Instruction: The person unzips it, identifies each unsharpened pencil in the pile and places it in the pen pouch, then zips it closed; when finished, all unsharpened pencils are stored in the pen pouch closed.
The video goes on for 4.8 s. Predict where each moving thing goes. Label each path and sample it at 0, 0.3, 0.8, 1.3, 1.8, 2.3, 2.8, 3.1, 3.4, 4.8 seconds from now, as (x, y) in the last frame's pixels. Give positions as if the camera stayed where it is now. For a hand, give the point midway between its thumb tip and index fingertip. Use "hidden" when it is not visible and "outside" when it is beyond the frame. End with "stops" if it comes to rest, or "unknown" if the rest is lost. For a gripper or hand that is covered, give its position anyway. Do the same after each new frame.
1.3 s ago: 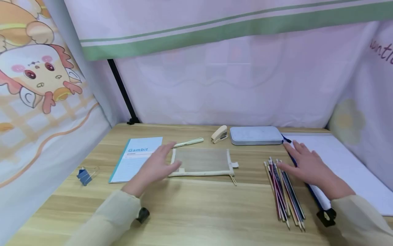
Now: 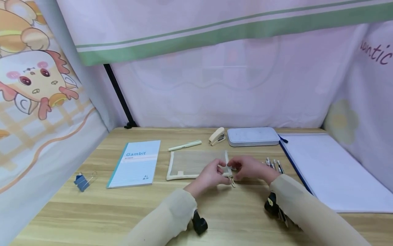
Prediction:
left hand: (225, 174) (224, 175) (224, 174) (221, 174) (220, 173) (203, 177) (172, 183) (159, 188) (160, 188) (192, 173)

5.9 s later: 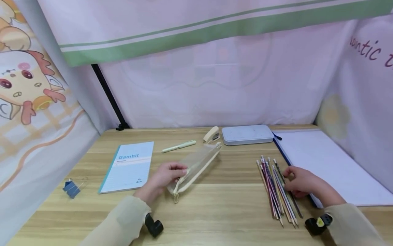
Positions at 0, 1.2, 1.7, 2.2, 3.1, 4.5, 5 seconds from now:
translucent mesh pen pouch: (194, 169) (200, 171) (206, 170) (209, 171) hidden (205, 171) (208, 173)
dark unsharpened pencil: (289, 189) (232, 161) (216, 169) (212, 170) hidden hidden hidden
yellow unsharpened pencil: hidden hidden hidden hidden (274, 187) (268, 166) (227, 164)
left hand: (185, 171) (197, 175) (204, 173) (204, 172) unknown
right hand: (281, 182) (231, 157) (214, 166) (211, 169) (266, 175) (263, 162) (225, 162)

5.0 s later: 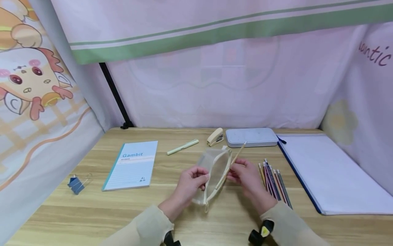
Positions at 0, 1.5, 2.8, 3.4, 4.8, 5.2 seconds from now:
yellow unsharpened pencil: hidden hidden (282, 195) (282, 192) (224, 170) (222, 174)
right hand: (229, 164) (243, 168) (275, 187) (276, 182) (225, 165) (220, 171)

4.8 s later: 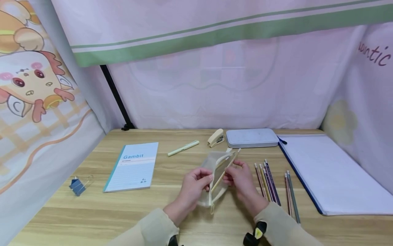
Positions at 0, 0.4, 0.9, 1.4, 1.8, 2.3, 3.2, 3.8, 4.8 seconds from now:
yellow unsharpened pencil: (265, 189) (265, 189) (265, 189) (265, 189) (265, 189) (268, 193) (270, 183) (246, 170) (226, 174)
right hand: (226, 166) (221, 172) (233, 171) (258, 179) (263, 186) (263, 188) (266, 179) (243, 172) (215, 182)

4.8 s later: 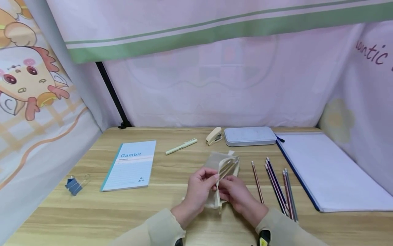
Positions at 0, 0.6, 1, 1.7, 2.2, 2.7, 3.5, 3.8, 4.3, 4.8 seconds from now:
translucent mesh pen pouch: (220, 178) (219, 178) (218, 178) (216, 178) (216, 179) (218, 180) (221, 181) (225, 180) (227, 181) (228, 178)
red unsharpened pencil: (259, 189) (259, 189) (259, 189) (263, 188) (260, 183) (243, 182) (233, 180) (231, 182) (230, 181) hidden
left hand: (216, 174) (209, 173) (208, 173) (207, 174) (208, 174) (210, 175) (215, 176) (217, 174) (216, 175) (217, 169)
right hand: (214, 181) (236, 176) (251, 179) (254, 181) (254, 173) (241, 175) (229, 175) (222, 180) (226, 179) (228, 192)

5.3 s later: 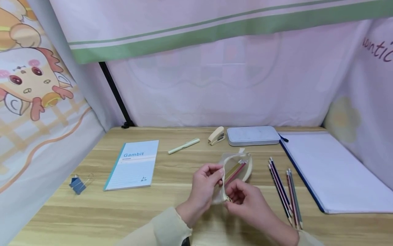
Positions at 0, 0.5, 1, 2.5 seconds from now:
translucent mesh pen pouch: (232, 176) (231, 171) (233, 171) (216, 178)
left hand: (221, 169) (218, 186) (220, 191) (174, 185)
right hand: (222, 199) (223, 195) (220, 193) (265, 188)

